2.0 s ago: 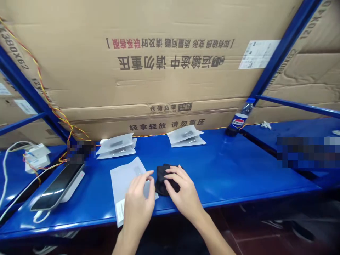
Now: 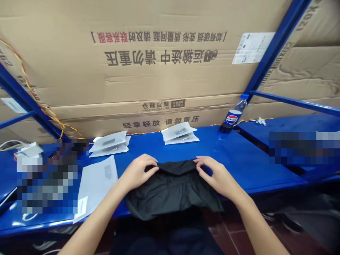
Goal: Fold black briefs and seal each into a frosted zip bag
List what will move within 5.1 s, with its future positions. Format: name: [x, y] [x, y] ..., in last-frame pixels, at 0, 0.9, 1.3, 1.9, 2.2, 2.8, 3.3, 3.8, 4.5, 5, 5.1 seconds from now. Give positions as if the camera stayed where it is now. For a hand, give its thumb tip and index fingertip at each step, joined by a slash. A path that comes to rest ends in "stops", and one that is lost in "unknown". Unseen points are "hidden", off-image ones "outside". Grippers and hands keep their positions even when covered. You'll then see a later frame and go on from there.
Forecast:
frosted zip bag: [96, 186] [96, 186] [96, 186] [96, 186] [96, 186] [96, 186] [96, 186] [98, 185] [105, 194] [133, 182] [144, 181]
black briefs: [174, 188] [173, 187] [169, 186] [166, 171] [175, 169] [169, 169] [155, 170] [154, 176] [174, 205] [195, 179] [194, 185]
left hand: [159, 166]/[159, 169] [156, 173]/[158, 174] [130, 211]/[137, 206] [135, 163]/[135, 164] [143, 177]/[147, 177] [145, 183]/[151, 184] [138, 181]/[143, 181] [114, 177]/[106, 173] [119, 201]/[125, 189] [118, 204]/[142, 191] [130, 199]/[151, 184]
right hand: [198, 165]/[197, 168] [201, 167]/[197, 166] [217, 200]/[208, 197] [194, 163]/[198, 163] [203, 154]/[206, 155] [188, 165]/[195, 169] [151, 174]/[152, 173] [143, 193]/[148, 166] [181, 203]/[169, 189] [186, 174]/[193, 161] [178, 183]/[187, 166]

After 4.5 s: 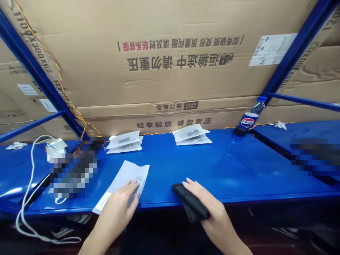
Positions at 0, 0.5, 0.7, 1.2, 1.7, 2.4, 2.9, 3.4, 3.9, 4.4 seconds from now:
frosted zip bag: [123, 186] [150, 177] [160, 176] [157, 174] [150, 171] [161, 172] [159, 173] [153, 158] [156, 140] [156, 138]
black briefs: [190, 201] [212, 177] [212, 181] [162, 193] [151, 183] hidden hidden hidden hidden hidden
left hand: [136, 193]/[140, 184] [136, 195]/[158, 186] [147, 192]/[167, 180] [152, 188]/[168, 169] [140, 184]/[160, 169] [137, 196]/[148, 190] [139, 192]/[146, 192] [135, 177]/[134, 170] [134, 161]/[136, 159] [134, 146]/[136, 148]
right hand: [197, 201]/[185, 186] [204, 171]/[208, 161] [196, 179]/[204, 163] [164, 185]/[156, 179] [155, 175]/[147, 170] [165, 196]/[158, 192] [169, 185]/[163, 187] [162, 159]/[153, 153] [159, 141]/[155, 135] [153, 149]/[146, 138]

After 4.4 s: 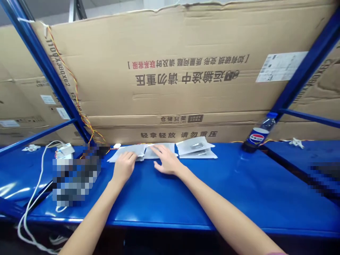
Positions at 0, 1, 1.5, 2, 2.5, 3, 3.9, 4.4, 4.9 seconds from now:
frosted zip bag: [129, 151] [171, 191] [176, 198] [176, 200] [136, 188] [114, 181] stops
black briefs: hidden hidden hidden [178, 201] [180, 192] [187, 191] [183, 185] [186, 202] [185, 202]
left hand: [137, 157]/[138, 159] [148, 214]/[151, 214] [159, 181]/[162, 173] [160, 196]/[157, 179] [120, 193]/[118, 184] [163, 190]/[164, 188] [152, 181]/[151, 179] [144, 216]/[145, 215] [175, 171]/[173, 174]
right hand: [155, 161]/[149, 149] [205, 198]/[199, 193] [190, 202]/[188, 197] [175, 189]/[181, 194] [186, 194]/[199, 207] [200, 183]/[200, 181] [217, 180]/[221, 179] [245, 220]/[238, 209] [210, 173]/[209, 176]

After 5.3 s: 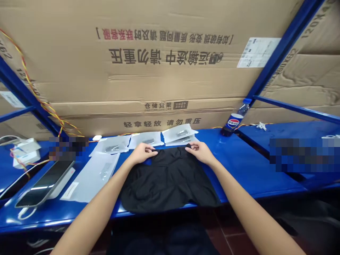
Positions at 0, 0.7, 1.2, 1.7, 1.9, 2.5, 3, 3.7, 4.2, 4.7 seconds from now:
frosted zip bag: [93, 177] [93, 177] [93, 177] [93, 177] [93, 177] [93, 177] [93, 177] [91, 176] [99, 177] [139, 175]
black briefs: [169, 180] [170, 188] [167, 175] [161, 175] [163, 175] [160, 179] [161, 179] [146, 184] [153, 195] [200, 180]
left hand: [160, 153]/[156, 153] [138, 218]/[150, 208] [137, 165]/[135, 167] [148, 176]/[153, 172] [151, 179]/[156, 173] [151, 189]/[156, 186] [141, 193]/[146, 189] [115, 173]/[107, 166] [110, 185]/[115, 183] [130, 193]/[148, 182]
right hand: [183, 148]/[187, 148] [212, 208]/[203, 198] [198, 164]/[198, 164] [187, 167]/[191, 168] [193, 161]/[194, 163] [170, 161]/[171, 159] [180, 167]/[184, 172] [130, 204]/[137, 173] [149, 215]/[141, 187] [200, 177]/[205, 165]

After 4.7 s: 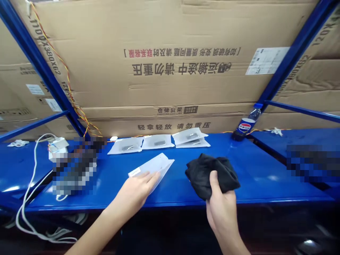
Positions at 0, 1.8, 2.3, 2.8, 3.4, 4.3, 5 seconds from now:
frosted zip bag: [153, 170] [133, 164] [149, 168] [172, 180] [164, 178] [158, 137] [158, 137]
black briefs: [211, 176] hidden [153, 178] hidden hidden hidden hidden
frosted zip bag: [126, 146] [126, 146] [126, 146] [126, 146] [126, 146] [126, 146] [128, 173]
left hand: [146, 184]/[161, 176] [135, 176]/[141, 161] [139, 180]/[143, 170] [147, 196]/[156, 194] [138, 192]/[144, 194] [136, 165]/[139, 165] [141, 183]/[148, 181]

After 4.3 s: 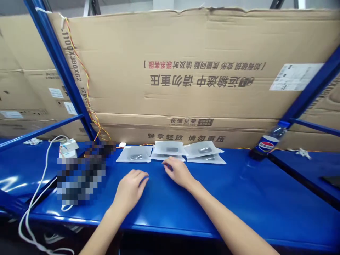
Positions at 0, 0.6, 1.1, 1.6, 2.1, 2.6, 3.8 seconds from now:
frosted zip bag: [135, 154] [139, 187] [151, 199] [187, 198] [190, 196] [196, 195] [185, 211]
left hand: [147, 179]/[150, 178] [154, 203]/[161, 201] unknown
right hand: [168, 167]/[162, 166] [159, 193]/[164, 206] [177, 208]/[180, 211] [206, 205]/[216, 209] [210, 208]/[218, 212] [210, 194]/[221, 204] [180, 193]/[185, 198]

